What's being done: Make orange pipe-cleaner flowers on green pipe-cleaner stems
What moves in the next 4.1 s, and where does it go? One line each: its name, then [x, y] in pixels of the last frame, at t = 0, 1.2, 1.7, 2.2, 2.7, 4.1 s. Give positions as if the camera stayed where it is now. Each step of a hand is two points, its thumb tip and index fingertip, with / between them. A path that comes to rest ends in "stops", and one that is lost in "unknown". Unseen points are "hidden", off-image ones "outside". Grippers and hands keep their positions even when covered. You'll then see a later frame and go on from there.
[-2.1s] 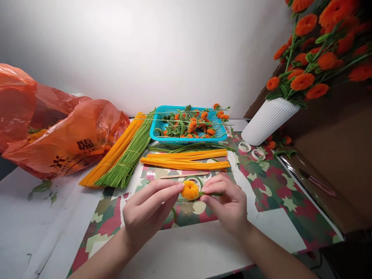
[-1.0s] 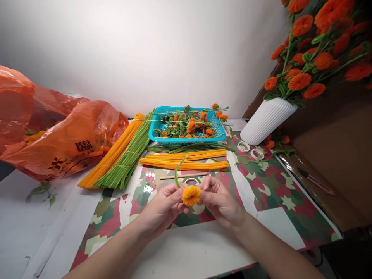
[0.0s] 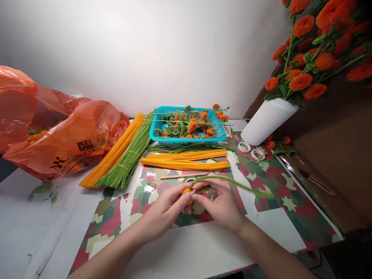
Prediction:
orange pipe-cleaner flower with green stem: [188, 193] [184, 196] [184, 199] [190, 201] [189, 189] [187, 192]
left hand: [194, 193]/[202, 198] [182, 182]/[182, 198] [183, 183]/[185, 197] [188, 187]/[190, 201] [191, 192]/[194, 190] [193, 194]/[196, 188]
right hand: [193, 193]/[193, 191] [189, 200]/[193, 211] [182, 209]/[190, 214] [189, 203]/[198, 212] [193, 192]/[205, 209] [193, 200]/[199, 211]

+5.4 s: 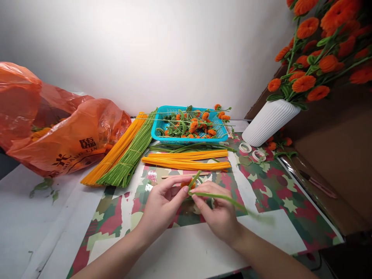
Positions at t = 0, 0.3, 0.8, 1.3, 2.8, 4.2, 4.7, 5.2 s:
orange pipe-cleaner flower with green stem: [187, 187] [188, 189] [188, 189] [188, 186] [191, 185] [189, 183] [190, 185] [192, 196]
left hand: [191, 187]/[193, 180] [192, 189]/[196, 184] [192, 188]/[194, 188] [193, 189]/[188, 188] [190, 185]/[188, 192] [187, 188]/[186, 195] [189, 180]/[188, 181] [194, 190]/[194, 189]
right hand: [194, 196]/[189, 198] [195, 192]/[191, 197] [194, 191]/[195, 195] [193, 196]/[191, 198] [198, 193]/[195, 199] [191, 186]/[190, 191] [200, 180]/[201, 183] [196, 187]/[195, 187]

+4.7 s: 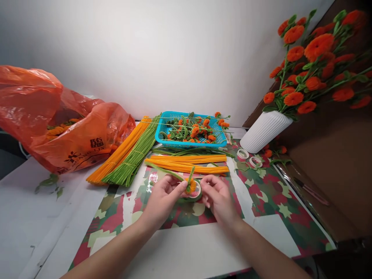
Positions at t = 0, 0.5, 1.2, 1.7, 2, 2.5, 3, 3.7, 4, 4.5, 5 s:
orange pipe-cleaner flower with green stem: [191, 186] [193, 197] [191, 195] [191, 195] [191, 199] [190, 195] [194, 188] [191, 185] [194, 188] [189, 183] [195, 189]
left hand: [190, 181]/[189, 182] [194, 190]/[194, 190] [194, 189]/[189, 198] [193, 188]/[188, 198] [195, 190]/[189, 200] [195, 188]/[189, 198] [192, 195]/[199, 187] [191, 185]/[189, 188] [187, 200]/[194, 202] [191, 183]/[185, 184] [188, 200]/[193, 202]
right hand: [201, 181]/[201, 185] [196, 188]/[195, 188] [195, 201]/[193, 201] [194, 198]/[201, 193] [195, 199]/[197, 203] [197, 196]/[191, 201] [203, 191]/[195, 191] [199, 191]/[201, 197] [196, 188]/[207, 191] [199, 187]/[192, 186] [193, 191]/[189, 196]

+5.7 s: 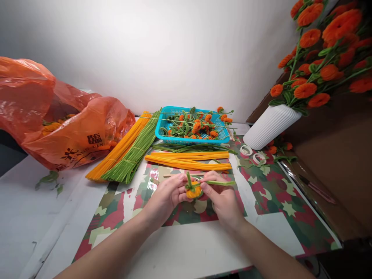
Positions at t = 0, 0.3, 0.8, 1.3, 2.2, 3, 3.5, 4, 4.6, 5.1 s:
orange pipe-cleaner flower with green stem: [194, 191] [193, 186] [193, 185] [192, 190] [192, 185] [192, 183] [193, 184] [192, 182] [192, 184] [194, 184]
left hand: [191, 179]/[194, 181] [191, 181]/[186, 176] [197, 189]/[194, 181] [198, 193]/[198, 186] [196, 188]/[194, 184] [188, 190]/[188, 200] [192, 180]/[185, 194] [189, 186]/[187, 197] [191, 178]/[187, 190] [197, 190]/[193, 184]
right hand: [200, 183]/[199, 185] [200, 188]/[197, 189] [198, 189]/[197, 192] [198, 191]/[197, 198] [203, 190]/[190, 188] [201, 187]/[204, 191] [203, 186]/[200, 183] [199, 186]/[197, 192] [206, 179]/[203, 181] [200, 184]/[199, 187]

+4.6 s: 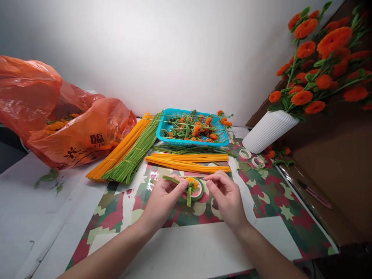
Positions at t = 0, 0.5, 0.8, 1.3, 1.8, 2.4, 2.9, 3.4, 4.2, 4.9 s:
orange pipe-cleaner flower with green stem: [192, 185] [194, 185] [192, 186] [192, 189] [193, 186] [194, 186] [192, 191] [193, 193] [193, 196] [194, 191]
left hand: [191, 179]/[187, 191] [197, 191]/[193, 186] [193, 189]/[191, 188] [193, 189]/[193, 188] [193, 187]/[190, 189] [189, 191]/[190, 194] [193, 187]/[187, 192] [197, 188]/[190, 193] [198, 191]/[191, 194] [196, 187]/[189, 193]
right hand: [206, 180]/[203, 183] [199, 186]/[199, 188] [199, 187]/[199, 193] [198, 186]/[197, 187] [197, 187]/[198, 194] [197, 185]/[196, 195] [199, 185]/[197, 193] [199, 190]/[199, 187] [201, 190]/[200, 191] [203, 190]/[197, 192]

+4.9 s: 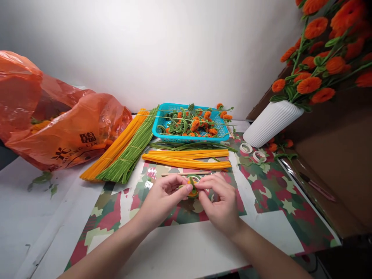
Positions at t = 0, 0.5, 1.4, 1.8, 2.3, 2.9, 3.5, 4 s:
orange pipe-cleaner flower with green stem: [192, 189] [191, 183] [188, 185] [192, 185] [188, 189] [193, 185] [188, 183] [191, 184]
left hand: [194, 186]/[188, 191] [188, 190]/[185, 199] [187, 184]/[182, 191] [188, 193]/[189, 204] [191, 183]/[182, 190] [189, 194]/[192, 202] [190, 183]/[183, 192] [187, 193]/[188, 202]
right hand: [202, 187]/[196, 190] [196, 186]/[206, 186] [197, 186]/[192, 190] [194, 183]/[194, 194] [197, 186]/[191, 188] [193, 181]/[191, 192] [196, 185]/[195, 189] [195, 187]/[200, 203]

